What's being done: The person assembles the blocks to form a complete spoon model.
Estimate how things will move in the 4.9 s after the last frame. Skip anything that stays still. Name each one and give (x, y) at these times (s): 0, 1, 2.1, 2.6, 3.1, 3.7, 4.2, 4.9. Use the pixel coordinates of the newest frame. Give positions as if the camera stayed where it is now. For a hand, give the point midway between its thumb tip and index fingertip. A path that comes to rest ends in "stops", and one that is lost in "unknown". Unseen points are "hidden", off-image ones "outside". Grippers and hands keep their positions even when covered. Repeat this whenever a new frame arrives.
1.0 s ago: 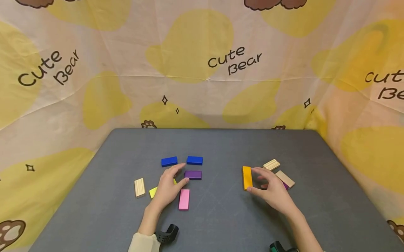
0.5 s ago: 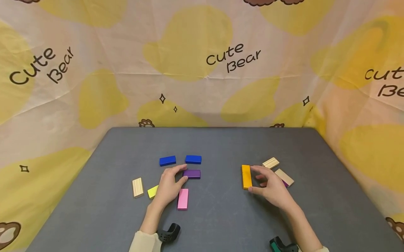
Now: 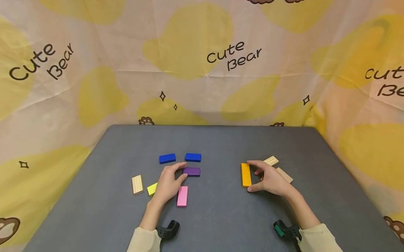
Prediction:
long orange block: (246, 175) (246, 175) (226, 190) (226, 184) stops
right hand: (246, 176) (244, 176) (223, 189) (224, 184) (224, 185) (226, 186) stops

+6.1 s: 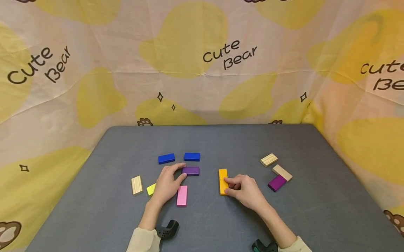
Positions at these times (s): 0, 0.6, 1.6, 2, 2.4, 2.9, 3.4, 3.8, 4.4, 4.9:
dark purple block: hidden (190, 170) (206, 159) (218, 161) (220, 164) stops

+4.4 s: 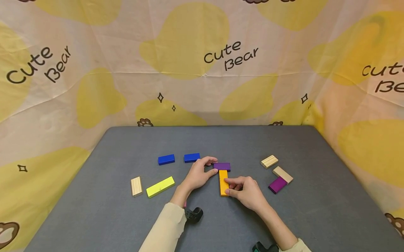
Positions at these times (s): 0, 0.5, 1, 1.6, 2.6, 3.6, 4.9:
right hand: (223, 187) (223, 187) (223, 187) (223, 187) (237, 185) (274, 190) (277, 191)

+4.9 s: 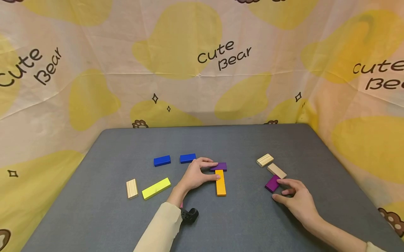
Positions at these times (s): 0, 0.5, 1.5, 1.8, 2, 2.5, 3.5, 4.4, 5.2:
magenta-purple block: (273, 183) (272, 183) (268, 185) (257, 188) (246, 192) (227, 205) (222, 205) stops
right hand: (273, 190) (270, 188) (266, 189) (255, 193) (244, 198) (226, 213) (220, 211) stops

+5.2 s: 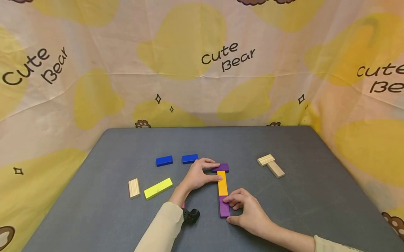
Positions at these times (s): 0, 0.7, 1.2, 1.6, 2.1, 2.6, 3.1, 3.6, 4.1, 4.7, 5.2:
plain light wooden block: (276, 169) (276, 169) (276, 169) (276, 169) (276, 170) (276, 172) (276, 171) (276, 171) (275, 172) (274, 174) (258, 186)
right hand: (222, 212) (232, 196) (269, 163) (276, 168) (275, 172) (272, 175) (273, 175) (273, 175) (273, 175) (270, 177) (254, 191)

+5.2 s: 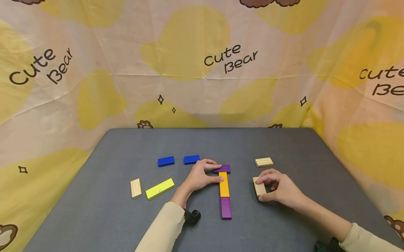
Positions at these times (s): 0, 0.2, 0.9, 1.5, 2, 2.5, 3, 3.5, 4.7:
plain light wooden block: (259, 187) (246, 202) (233, 232) (228, 231) stops
right hand: (256, 192) (242, 208) (228, 239) (226, 239) (224, 233) (222, 219) stops

